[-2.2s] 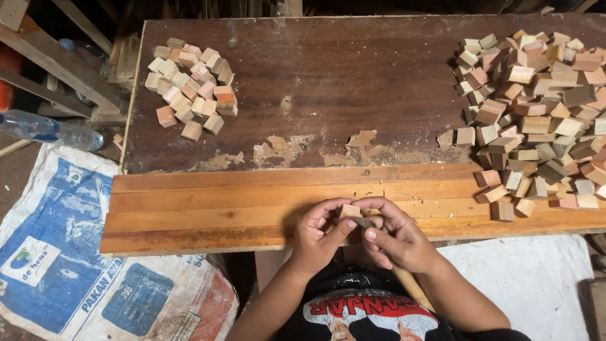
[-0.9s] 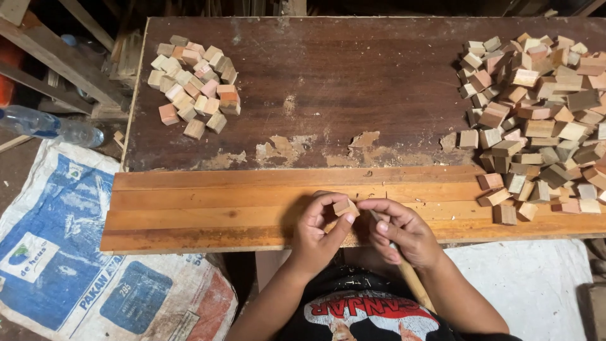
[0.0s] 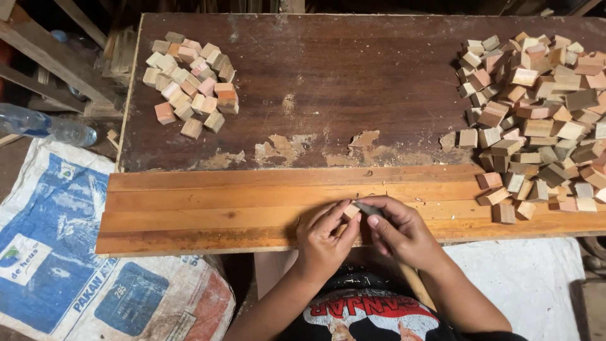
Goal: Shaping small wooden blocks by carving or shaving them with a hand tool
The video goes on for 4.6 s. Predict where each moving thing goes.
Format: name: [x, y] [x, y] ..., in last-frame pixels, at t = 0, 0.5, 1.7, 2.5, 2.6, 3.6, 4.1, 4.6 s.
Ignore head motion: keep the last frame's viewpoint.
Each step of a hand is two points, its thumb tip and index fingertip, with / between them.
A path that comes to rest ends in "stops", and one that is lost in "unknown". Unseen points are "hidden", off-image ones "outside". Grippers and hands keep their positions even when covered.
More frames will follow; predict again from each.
carving knife with long wooden handle: [405, 266] [404, 265] [402, 275] [399, 276] [396, 280] [403, 268] [401, 273] [403, 274]
left hand: [359, 214]/[352, 200] [353, 216]/[348, 204] [357, 226]/[350, 208] [357, 232]/[341, 206] [352, 236]/[338, 212] [353, 224]/[348, 204] [358, 224]/[351, 203] [361, 234]/[351, 212]
right hand: [373, 218]/[360, 203] [373, 217]/[359, 200] [373, 236]/[360, 210] [370, 241]/[354, 204] [365, 246]/[348, 213] [378, 221]/[365, 202] [370, 230]/[356, 206] [372, 230]/[359, 215]

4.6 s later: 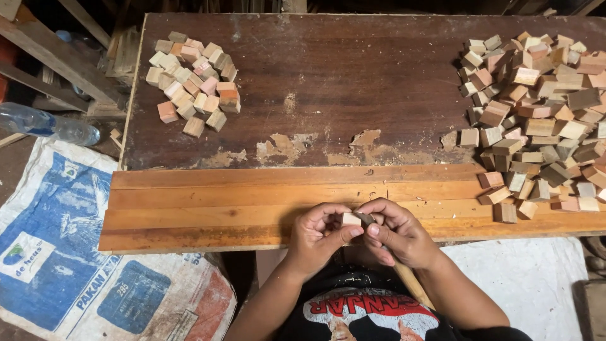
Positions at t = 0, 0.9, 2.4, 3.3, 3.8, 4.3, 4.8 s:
carving knife with long wooden handle: [402, 271] [402, 276] [401, 207] [466, 270] [398, 279] [404, 278] [411, 265]
small pinkish wooden block: [351, 220] [348, 223] hidden [229, 125] stops
small pale tan wooden block: [469, 137] [469, 137] [469, 137] [410, 187] [343, 212] [353, 210] [354, 222]
left hand: [361, 231]/[351, 211] [358, 229]/[351, 209] [264, 136]/[253, 119] [407, 201]/[413, 168] [341, 222]/[338, 208] [350, 222]/[344, 210] [356, 231]/[347, 220]
right hand: [372, 228]/[359, 213] [371, 235]/[357, 218] [345, 126]/[338, 101] [450, 216]/[439, 189] [354, 233]/[344, 205] [361, 230]/[351, 205] [378, 217]/[367, 195]

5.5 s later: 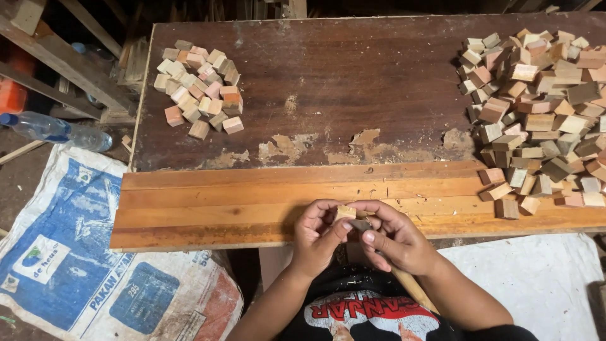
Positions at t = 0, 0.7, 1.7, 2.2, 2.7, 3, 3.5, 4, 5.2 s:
small pale tan wooden block: [346, 213] [345, 217] [353, 223] [347, 212] [345, 208] [343, 207] [348, 213] [352, 222] [346, 202]
left hand: [349, 222]/[343, 207] [349, 224]/[339, 209] [359, 234]/[351, 211] [349, 226]/[343, 206] [341, 213]/[349, 199] [349, 218]/[343, 198] [348, 221]/[342, 205] [352, 230]/[348, 213] [350, 219]/[342, 198]
right hand: [367, 236]/[351, 209] [369, 227]/[354, 209] [373, 226]/[358, 211] [366, 232]/[352, 209] [375, 221]/[360, 202] [366, 224]/[356, 202] [368, 229]/[355, 210] [371, 224]/[359, 210] [360, 228]/[351, 195]

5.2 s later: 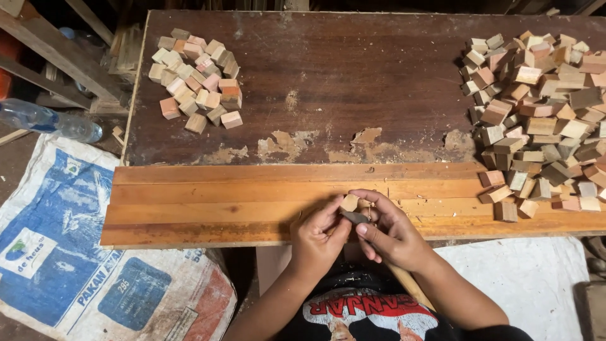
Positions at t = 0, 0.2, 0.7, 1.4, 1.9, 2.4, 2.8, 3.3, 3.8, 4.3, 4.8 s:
carving knife with long wooden handle: [398, 272] [396, 272] [402, 264] [400, 267] [401, 266] [397, 272] [401, 270] [405, 272] [400, 273] [401, 272] [410, 263]
small pale tan wooden block: [349, 203] [348, 203] [344, 205] [347, 204] [345, 211] [346, 214] [349, 220] [345, 215] [349, 215] [351, 214] [357, 230]
left hand: [351, 220]/[345, 198] [349, 218]/[342, 198] [351, 219]/[341, 196] [350, 213]/[342, 199] [347, 217]/[349, 199] [347, 218]/[347, 201] [348, 216]/[353, 209] [347, 226]/[343, 204] [347, 225]/[340, 207] [351, 223]/[344, 204] [354, 236]/[351, 216]
right hand: [361, 229]/[353, 195] [360, 228]/[351, 199] [370, 216]/[355, 195] [367, 218]/[353, 197] [379, 225]/[364, 195] [365, 231]/[352, 206] [371, 228]/[358, 210] [379, 233]/[367, 201] [367, 233]/[352, 213] [369, 234]/[356, 210] [389, 215]/[378, 196]

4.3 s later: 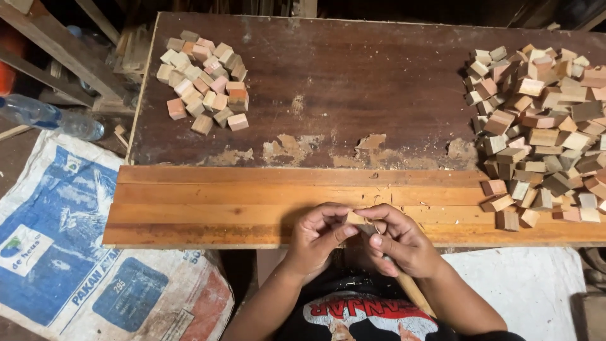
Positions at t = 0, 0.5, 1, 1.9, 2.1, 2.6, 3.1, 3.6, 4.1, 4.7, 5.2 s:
carving knife with long wooden handle: [404, 278] [412, 269] [407, 277] [402, 281] [401, 282] [402, 281] [404, 273] [403, 272] [401, 277] [405, 270] [388, 226]
small pale tan wooden block: [356, 219] [362, 235] [355, 212] [351, 216] [352, 215] [355, 217] [358, 221] [347, 208] [350, 217] [362, 235] [279, 152]
left hand: [356, 228]/[350, 209] [359, 241]/[356, 221] [359, 227]/[352, 203] [352, 228]/[350, 208] [352, 228]/[348, 207] [356, 228]/[353, 206] [359, 229]/[357, 208] [351, 216]/[352, 191] [356, 225]/[346, 210] [371, 250]/[363, 227] [275, 163]/[271, 152]
right hand: [374, 240]/[360, 215] [392, 221]/[382, 202] [380, 235]/[367, 199] [368, 241]/[357, 208] [366, 243]/[355, 210] [368, 242]/[358, 211] [375, 227]/[365, 211] [372, 227]/[362, 209] [370, 237]/[357, 214] [377, 221]/[367, 205] [335, 163]/[324, 141]

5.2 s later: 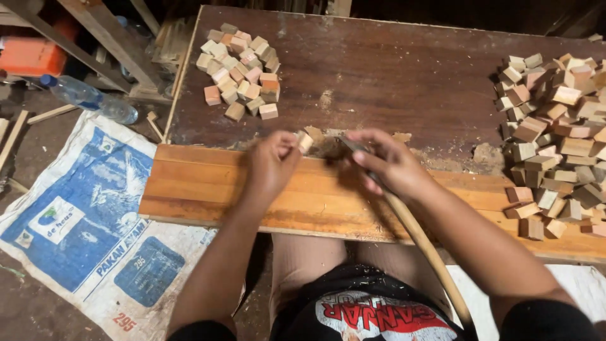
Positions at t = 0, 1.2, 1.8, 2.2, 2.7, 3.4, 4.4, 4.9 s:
carving knife with long wooden handle: [407, 220] [529, 276] [456, 270] [418, 270] [433, 265] [429, 274] stops
small pale tan wooden block: [304, 142] [275, 110] stops
small orange-tan wooden block: hidden hidden [406, 190] [371, 198] [382, 205] [383, 214] stops
left hand: [300, 152]/[297, 142] [478, 140]/[557, 111] [411, 205]/[406, 185] [371, 209]/[364, 195] [384, 216]/[377, 195] [379, 224]/[377, 204] [383, 222]/[377, 196] [380, 226]/[376, 203]
right hand: [359, 155]/[350, 134] [538, 216]/[529, 191] [434, 221]/[424, 193] [381, 225]/[374, 194] [411, 218]/[400, 193] [401, 234]/[386, 208] [404, 228]/[393, 205] [396, 236]/[384, 200]

